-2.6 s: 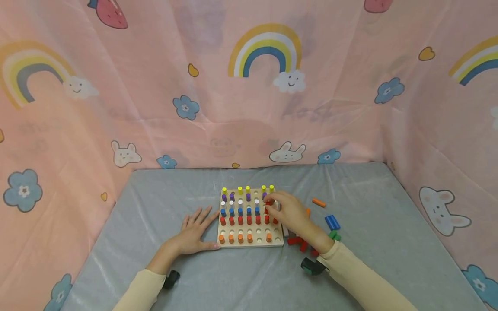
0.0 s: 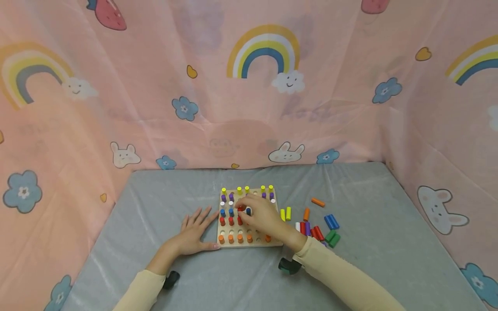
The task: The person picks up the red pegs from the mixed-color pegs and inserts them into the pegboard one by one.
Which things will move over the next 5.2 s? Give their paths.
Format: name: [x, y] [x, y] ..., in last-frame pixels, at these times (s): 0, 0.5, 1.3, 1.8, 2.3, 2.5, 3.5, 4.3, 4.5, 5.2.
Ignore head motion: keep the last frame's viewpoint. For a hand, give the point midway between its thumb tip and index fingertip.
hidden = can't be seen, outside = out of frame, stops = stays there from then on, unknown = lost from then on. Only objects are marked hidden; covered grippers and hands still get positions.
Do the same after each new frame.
red peg: [241, 208] [238, 210] [232, 214] [227, 219] [225, 222] [224, 223] [222, 224] [221, 225] stops
right hand: [244, 209] [241, 211] [235, 217] [230, 221] [228, 224] stops

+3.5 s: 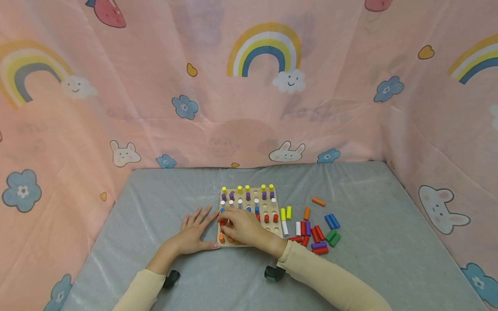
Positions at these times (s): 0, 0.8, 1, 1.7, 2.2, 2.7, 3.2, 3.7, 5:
right hand: [227, 223] [227, 225] [227, 225] [227, 227] [227, 226] [229, 224] [238, 223] [259, 223] [294, 231]

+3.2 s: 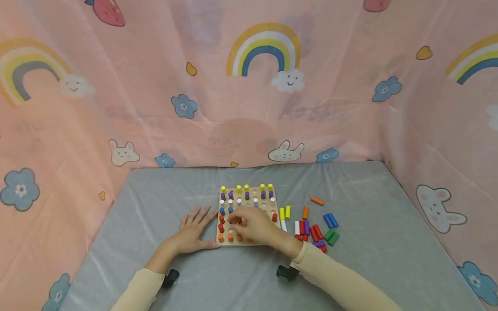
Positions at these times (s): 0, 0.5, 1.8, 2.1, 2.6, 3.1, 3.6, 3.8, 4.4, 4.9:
red peg: [297, 238] [297, 238] [297, 238] [297, 238] [293, 239] [294, 239] [293, 239] [293, 238] [290, 233] [288, 227]
right hand: [237, 222] [258, 222] [293, 231] [292, 237] [292, 240] [292, 240] [291, 240] [291, 239] [290, 235] [290, 228]

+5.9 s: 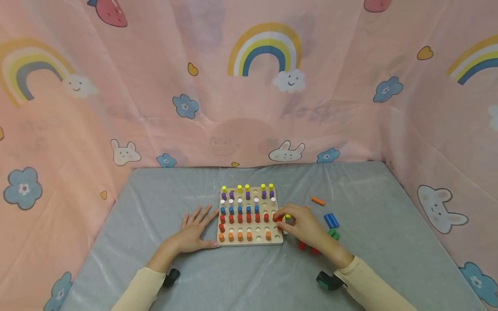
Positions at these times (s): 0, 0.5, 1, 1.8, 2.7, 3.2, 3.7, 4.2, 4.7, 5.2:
red peg: [279, 219] [274, 216] [268, 215] [260, 214] [252, 215] [248, 214] [243, 214] [239, 214] [235, 216] [234, 218]
right hand: [282, 221] [276, 218] [272, 217] [263, 217] [253, 217] [250, 216] [245, 216] [241, 216] [238, 218] [236, 220]

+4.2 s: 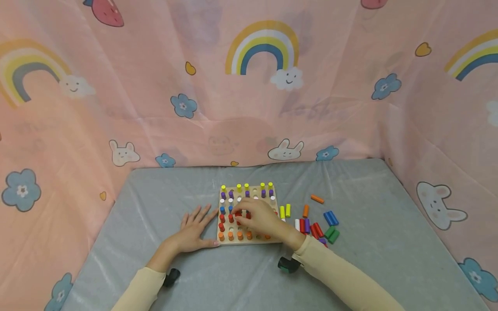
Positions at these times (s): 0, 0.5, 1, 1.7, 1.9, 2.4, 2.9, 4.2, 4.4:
red peg: [238, 213] [235, 215] [233, 217] [233, 219] [232, 220] [231, 222] stops

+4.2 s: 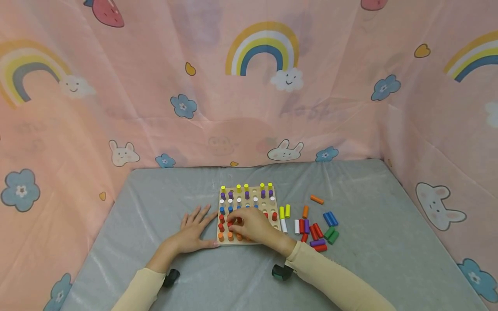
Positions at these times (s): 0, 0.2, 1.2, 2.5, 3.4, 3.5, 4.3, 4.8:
right hand: [235, 224] [235, 224] [236, 224] [271, 219] [297, 218] [298, 218] [304, 222] [300, 222]

